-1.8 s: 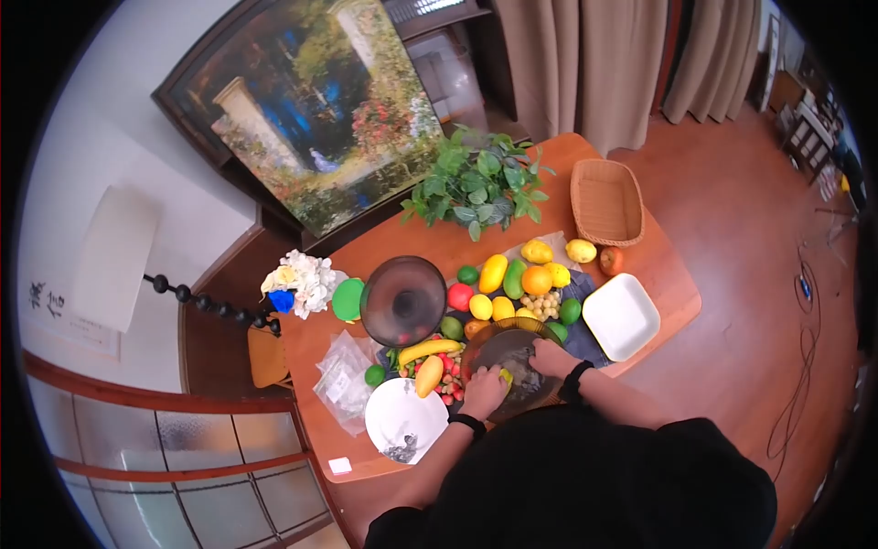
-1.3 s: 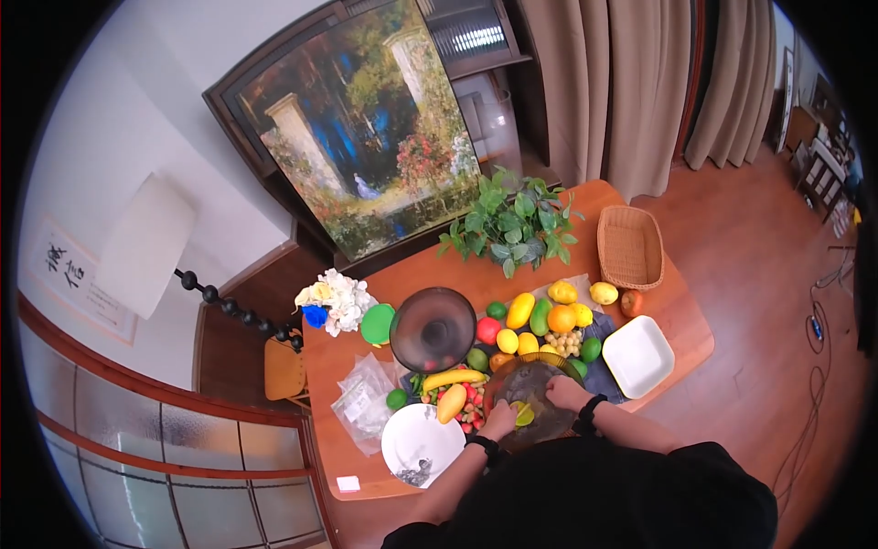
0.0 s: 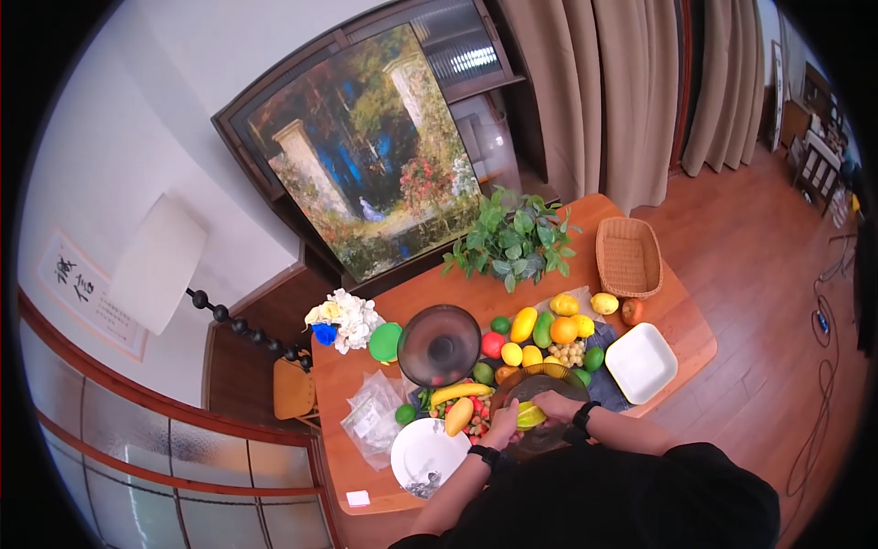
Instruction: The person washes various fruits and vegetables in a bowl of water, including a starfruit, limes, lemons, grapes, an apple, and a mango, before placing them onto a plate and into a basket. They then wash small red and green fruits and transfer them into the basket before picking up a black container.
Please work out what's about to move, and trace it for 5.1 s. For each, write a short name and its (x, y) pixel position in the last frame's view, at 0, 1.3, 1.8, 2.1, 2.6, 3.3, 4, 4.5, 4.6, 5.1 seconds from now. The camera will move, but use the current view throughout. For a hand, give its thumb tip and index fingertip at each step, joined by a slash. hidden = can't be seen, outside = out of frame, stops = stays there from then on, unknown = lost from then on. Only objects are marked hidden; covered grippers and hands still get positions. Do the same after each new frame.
left hand: (518, 398)/(526, 413) (516, 410)/(523, 415) (510, 396)/(521, 404) (508, 399)/(522, 406) (519, 409)/(527, 410) (529, 426)/(527, 418) (507, 396)/(515, 407) (508, 397)/(515, 401) (502, 393)/(510, 397) (517, 414)/(518, 409)
right hand: (531, 402)/(527, 412) (524, 420)/(522, 403) (524, 402)/(522, 397) (524, 414)/(519, 393) (524, 433)/(517, 408) (527, 404)/(525, 404) (523, 400)/(517, 399) (522, 398)/(516, 405) (518, 398)/(514, 402) (538, 420)/(534, 404)

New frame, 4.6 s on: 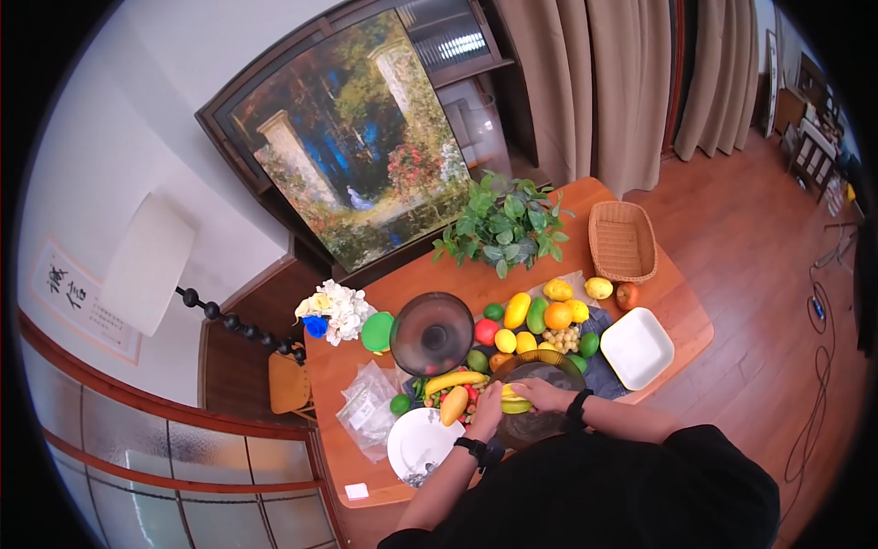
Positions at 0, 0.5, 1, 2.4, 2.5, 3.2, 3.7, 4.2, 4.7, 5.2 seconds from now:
yellow-green starfruit: (514, 398) (516, 407) (520, 407) (517, 399) (517, 399) (604, 328) (643, 329) stops
green lime: (575, 362) (575, 362) (575, 362) (575, 362) (575, 362) (575, 362) (575, 362) (575, 362) (575, 359) (539, 389)
left hand: (496, 381)/(505, 385) (512, 402)/(513, 397) (525, 412)/(525, 405) (504, 393)/(508, 393) (504, 395)/(502, 397) (497, 412)/(492, 405) (494, 417)/(492, 412) (492, 417)/(491, 413) (493, 422)/(492, 417) (512, 408)/(508, 404)
right hand: (513, 387)/(509, 390) (534, 408)/(530, 392) (522, 395)/(521, 403) (528, 394)/(521, 386) (528, 395)/(522, 386) (610, 340)/(618, 326) (646, 342)/(660, 326) (591, 353)/(584, 338) (585, 372)/(573, 350) (553, 398)/(532, 376)

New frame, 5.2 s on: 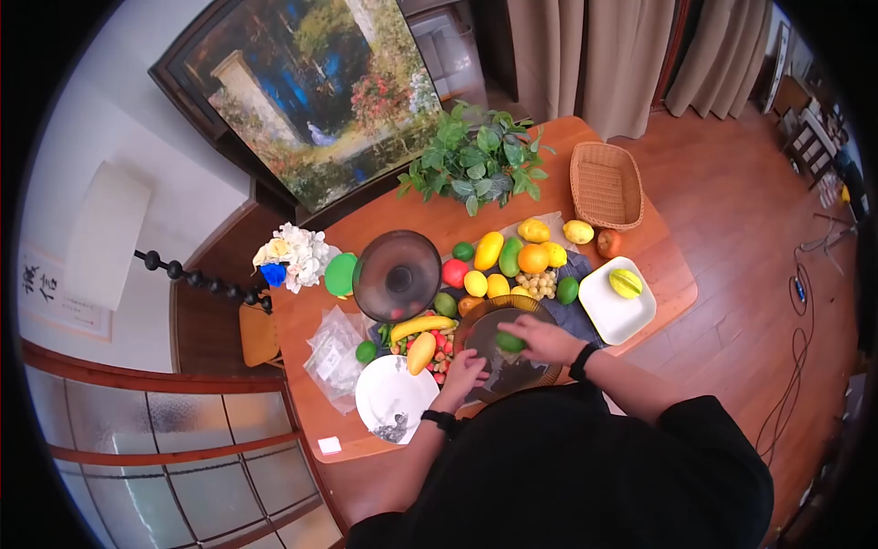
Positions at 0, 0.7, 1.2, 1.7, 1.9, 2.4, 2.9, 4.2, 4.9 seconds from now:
green lime: (510, 340) (490, 364) (497, 357) (494, 366) (493, 363) (490, 362) (487, 360) (490, 355) (490, 352)
left hand: (482, 360)/(478, 354) (482, 347)/(488, 350) (489, 343)/(486, 353) (492, 352)/(497, 369) (484, 344)/(491, 360) (490, 345)/(493, 365) (479, 337)/(482, 354) (495, 342)/(483, 342) (497, 346)/(483, 355)
right hand: (526, 351)/(503, 327) (496, 347)/(490, 347) (496, 381)/(505, 366) (505, 373)/(499, 358) (503, 376)/(506, 363) (499, 383)/(502, 373) (488, 371)/(493, 361) (490, 384)/(498, 377) (489, 384)/(503, 377)

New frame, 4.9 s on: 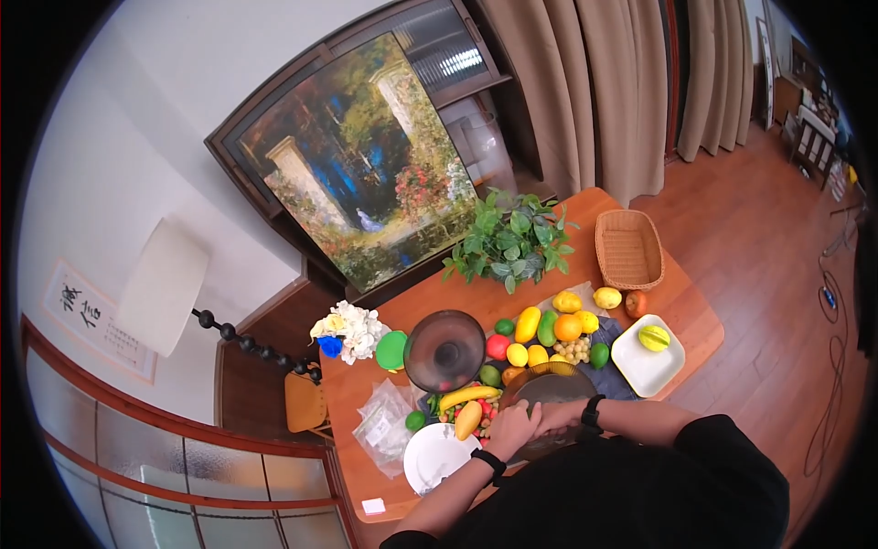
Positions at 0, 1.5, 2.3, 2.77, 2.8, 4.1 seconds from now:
right hand: (531, 440)/(544, 434) (540, 428)/(534, 412) (536, 436)/(536, 424) (547, 432)/(540, 418) (548, 431)/(541, 418) (541, 437)/(542, 425)

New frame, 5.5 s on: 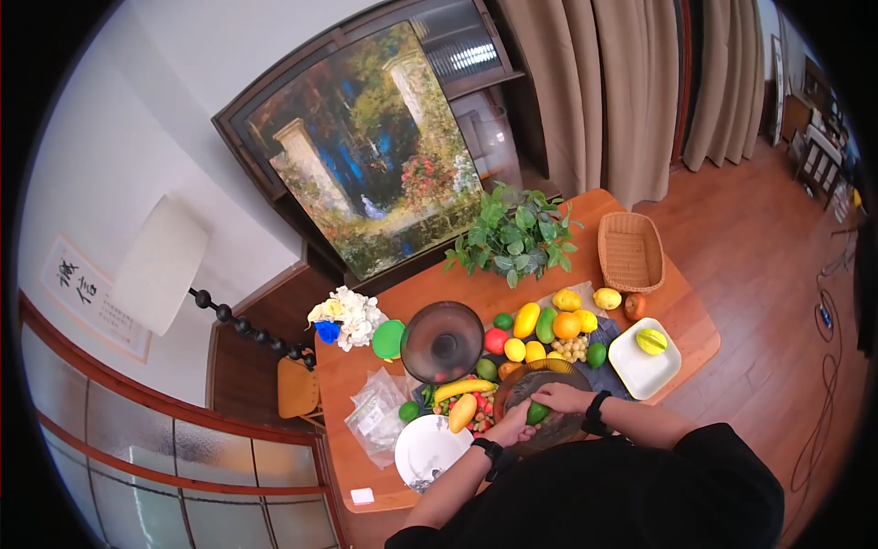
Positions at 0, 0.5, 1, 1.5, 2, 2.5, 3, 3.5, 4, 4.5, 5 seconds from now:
green lime: (536, 412) (532, 401) (532, 413) (529, 419) (530, 415) (541, 418) (599, 350) (636, 354) stops
green lime: (595, 354) (595, 354) (595, 354) (595, 354) (595, 354) (595, 354) (595, 354) (595, 354) (595, 354) (588, 353) (520, 418)
left hand: (530, 401)/(539, 412) (521, 388)/(521, 397) (520, 398)/(527, 416) (525, 401)/(530, 413) (521, 404)/(531, 414) (535, 392)/(539, 416) (520, 404)/(525, 413) (518, 412)/(520, 411) (505, 412)/(509, 411) (506, 411)/(510, 410) (526, 412)/(521, 406)
right hand: (534, 398)/(537, 397) (533, 385)/(532, 399) (530, 398)/(534, 404) (541, 398)/(545, 397) (531, 399)/(530, 403) (536, 399)/(531, 423) (597, 362)/(599, 342) (639, 367)/(645, 347) (616, 363)/(620, 343) (588, 365)/(591, 338) (542, 407)/(538, 395)

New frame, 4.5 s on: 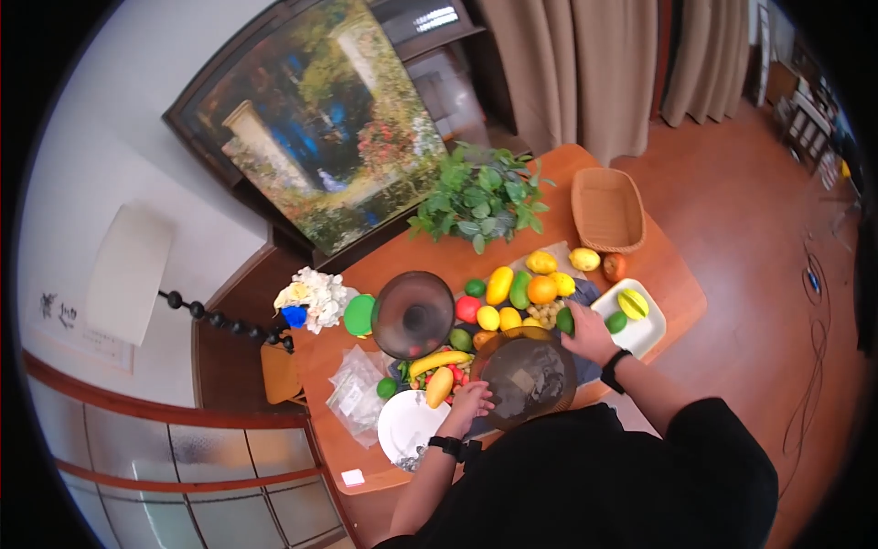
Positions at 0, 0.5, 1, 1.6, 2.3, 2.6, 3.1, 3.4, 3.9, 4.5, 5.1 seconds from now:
green lime: (565, 320) (498, 389) (506, 381) (504, 385) (513, 388) (512, 391) (507, 385) (511, 390) (504, 393) (502, 393) (500, 380)
left hand: (482, 385)/(487, 384) (503, 385)/(498, 378) (495, 372)/(507, 388) (503, 374)/(493, 375) (508, 381)/(504, 386) (506, 383)/(504, 383) (495, 372)/(492, 382) (507, 386)/(504, 387) (502, 379)/(493, 386) (491, 372)/(501, 395) (482, 368)/(501, 383)
right hand: (565, 334)/(567, 305) (519, 380)/(515, 366) (510, 387)/(500, 370) (498, 408)/(509, 399) (513, 411)/(522, 407) (510, 413)/(516, 408) (507, 401)/(509, 393) (512, 415)/(515, 411) (509, 396)/(507, 386) (505, 408)/(505, 389) (498, 402)/(495, 388)

